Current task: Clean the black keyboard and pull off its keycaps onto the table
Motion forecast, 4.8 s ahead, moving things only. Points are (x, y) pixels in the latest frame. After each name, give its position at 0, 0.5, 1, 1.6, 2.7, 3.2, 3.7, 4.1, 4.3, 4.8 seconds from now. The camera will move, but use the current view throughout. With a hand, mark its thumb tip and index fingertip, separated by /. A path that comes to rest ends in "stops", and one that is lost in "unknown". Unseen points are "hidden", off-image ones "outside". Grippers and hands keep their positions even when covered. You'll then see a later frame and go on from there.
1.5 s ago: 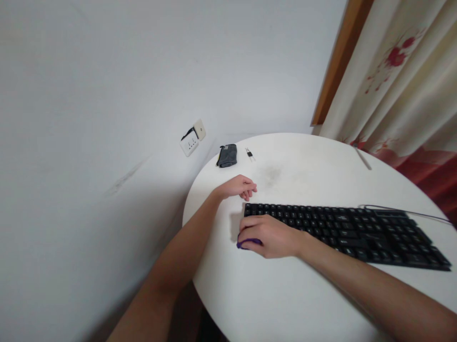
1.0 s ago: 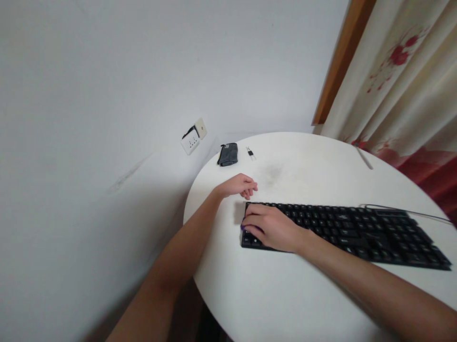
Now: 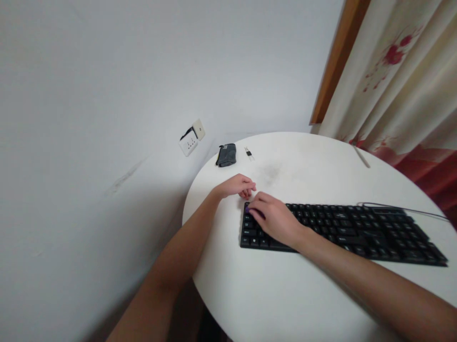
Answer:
purple cleaning cloth: (248, 210) (243, 220) (233, 243) (236, 235) hidden hidden hidden (255, 255) (280, 258) (386, 276)
right hand: (251, 214)/(248, 216) (247, 221)/(244, 224) (239, 239)/(239, 243) (242, 233)/(241, 238) (242, 243)/(245, 248) (246, 264)/(247, 268) (269, 228)/(266, 233) (267, 262)/(262, 260) (292, 264)/(284, 263) (376, 270)/(367, 262)

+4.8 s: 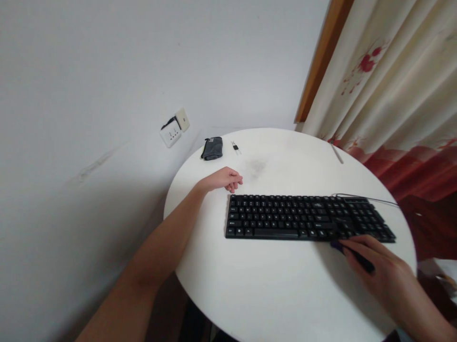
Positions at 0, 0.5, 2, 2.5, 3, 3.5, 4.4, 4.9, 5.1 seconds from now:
purple cleaning cloth: (351, 255) (274, 245) (238, 226) (250, 198) (268, 188) (230, 234) (259, 199) (235, 236) (252, 207)
right hand: (344, 251)/(338, 245) (282, 251)/(273, 245) (245, 222)/(238, 225) (254, 203)/(249, 206) (270, 191)/(261, 192) (237, 233)/(229, 236) (265, 201)/(258, 205) (241, 233)/(234, 238) (259, 208)/(251, 210)

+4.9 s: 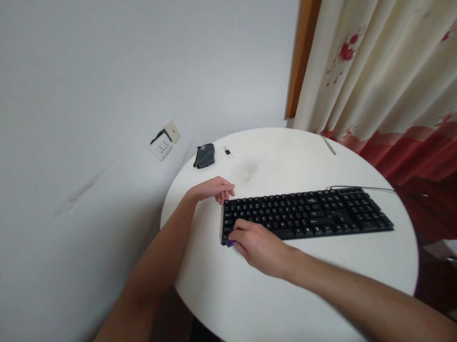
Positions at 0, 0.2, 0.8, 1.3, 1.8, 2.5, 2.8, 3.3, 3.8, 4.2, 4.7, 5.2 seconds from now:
purple cleaning cloth: (231, 243) (245, 211) (225, 251) (271, 194) (243, 227) (227, 250) (267, 195) (233, 238) (280, 183) (224, 249) (253, 199) (240, 219)
right hand: (236, 239)/(230, 245) (252, 212)/(244, 215) (231, 248)/(224, 253) (272, 195)/(266, 197) (245, 225)/(238, 228) (234, 247)/(227, 252) (266, 193)/(259, 193) (240, 241)/(234, 247) (278, 184)/(272, 185) (232, 251)/(224, 258) (257, 199)/(248, 199) (247, 216)/(237, 218)

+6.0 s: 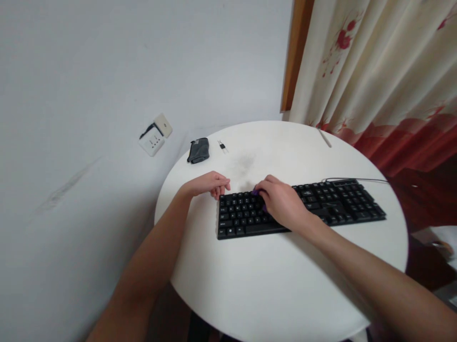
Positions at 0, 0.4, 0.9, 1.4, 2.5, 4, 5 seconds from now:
purple cleaning cloth: (257, 195) (248, 210) (274, 183) (238, 238) (268, 184) (245, 258) (280, 244)
right hand: (264, 194)/(256, 195) (253, 208)/(249, 210) (276, 180)/(271, 183) (249, 231)/(242, 236) (269, 185)/(263, 189) (244, 245)/(237, 251) (291, 246)/(274, 236)

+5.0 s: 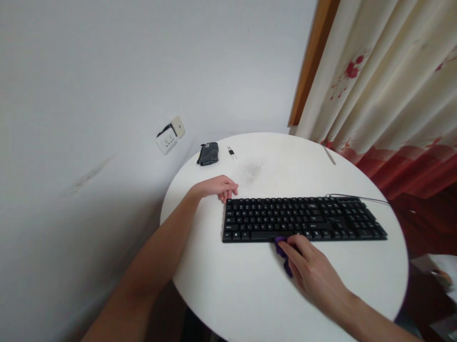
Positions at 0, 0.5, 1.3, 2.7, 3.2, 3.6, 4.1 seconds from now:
purple cleaning cloth: (283, 253) (280, 258) (281, 256) (214, 256) (240, 259) (289, 211) (280, 205)
right hand: (294, 256)/(277, 243) (291, 262)/(274, 241) (290, 261)/(276, 242) (223, 263)/(218, 253) (251, 254)/(232, 248) (299, 211)/(283, 206) (290, 212)/(277, 208)

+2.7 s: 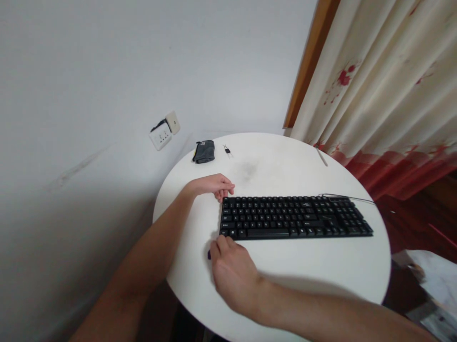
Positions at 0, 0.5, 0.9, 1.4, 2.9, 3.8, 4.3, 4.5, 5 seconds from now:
purple cleaning cloth: (210, 255) (237, 256) (285, 210) (276, 204) (300, 208) (306, 202) (321, 199) (302, 215) (333, 221)
right hand: (219, 261)/(214, 252) (248, 252)/(229, 246) (294, 209)/(279, 205) (285, 211)/(273, 207) (311, 213)/(295, 206) (312, 206)/(301, 203) (327, 200)/(316, 197) (313, 213)/(299, 210) (339, 223)/(327, 218)

